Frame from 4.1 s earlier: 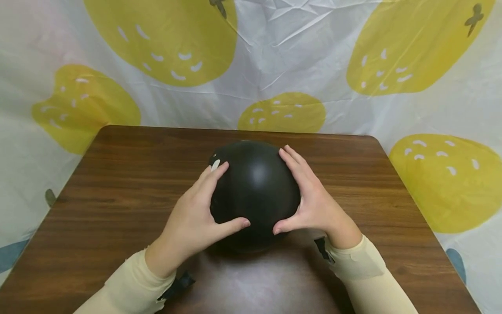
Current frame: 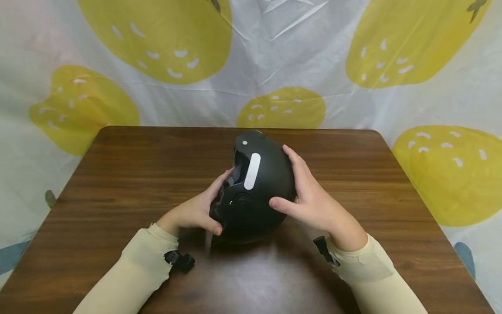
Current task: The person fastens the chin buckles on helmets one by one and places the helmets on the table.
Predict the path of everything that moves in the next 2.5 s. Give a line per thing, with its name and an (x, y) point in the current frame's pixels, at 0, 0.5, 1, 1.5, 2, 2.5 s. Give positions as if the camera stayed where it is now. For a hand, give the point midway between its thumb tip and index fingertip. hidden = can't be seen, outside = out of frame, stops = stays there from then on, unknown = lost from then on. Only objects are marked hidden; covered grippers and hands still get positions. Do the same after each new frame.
black helmet: (253, 186) (258, 186) (264, 188) (264, 188) (265, 187) (259, 186)
left hand: (232, 191) (240, 193) (252, 200) (258, 204) (254, 201) (235, 191)
right hand: (277, 171) (280, 172) (273, 179) (270, 184) (273, 179) (276, 178)

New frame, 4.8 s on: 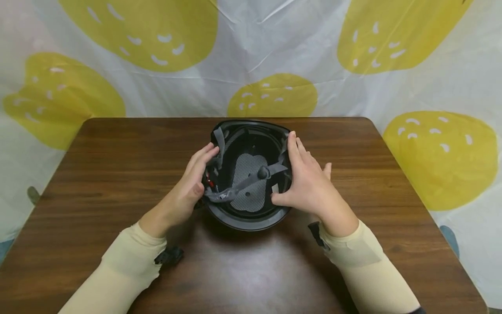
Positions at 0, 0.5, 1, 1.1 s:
right hand: (282, 163) (232, 201) (207, 207) (207, 207)

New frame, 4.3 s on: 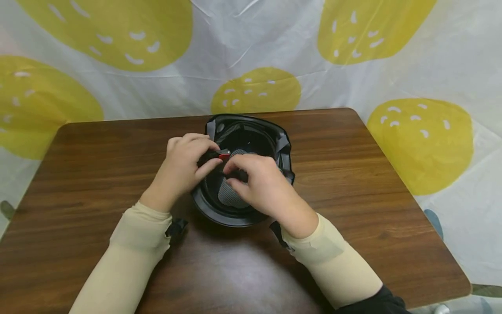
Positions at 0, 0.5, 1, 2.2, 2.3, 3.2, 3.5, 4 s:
left hand: (223, 157) (225, 152) (228, 161) (229, 172) (229, 173) (231, 170) (231, 169) (229, 165)
right hand: (230, 175) (244, 153) (241, 155) (239, 157) (238, 157) (240, 157) (256, 144) (254, 144)

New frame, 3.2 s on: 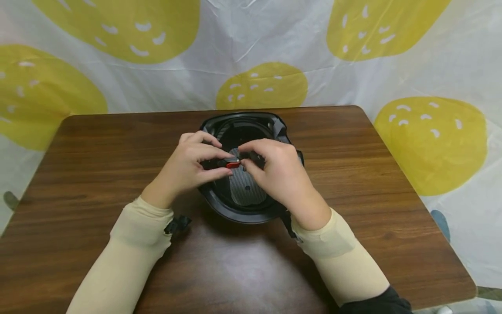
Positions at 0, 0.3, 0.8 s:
right hand: (245, 153) (261, 140) (259, 140)

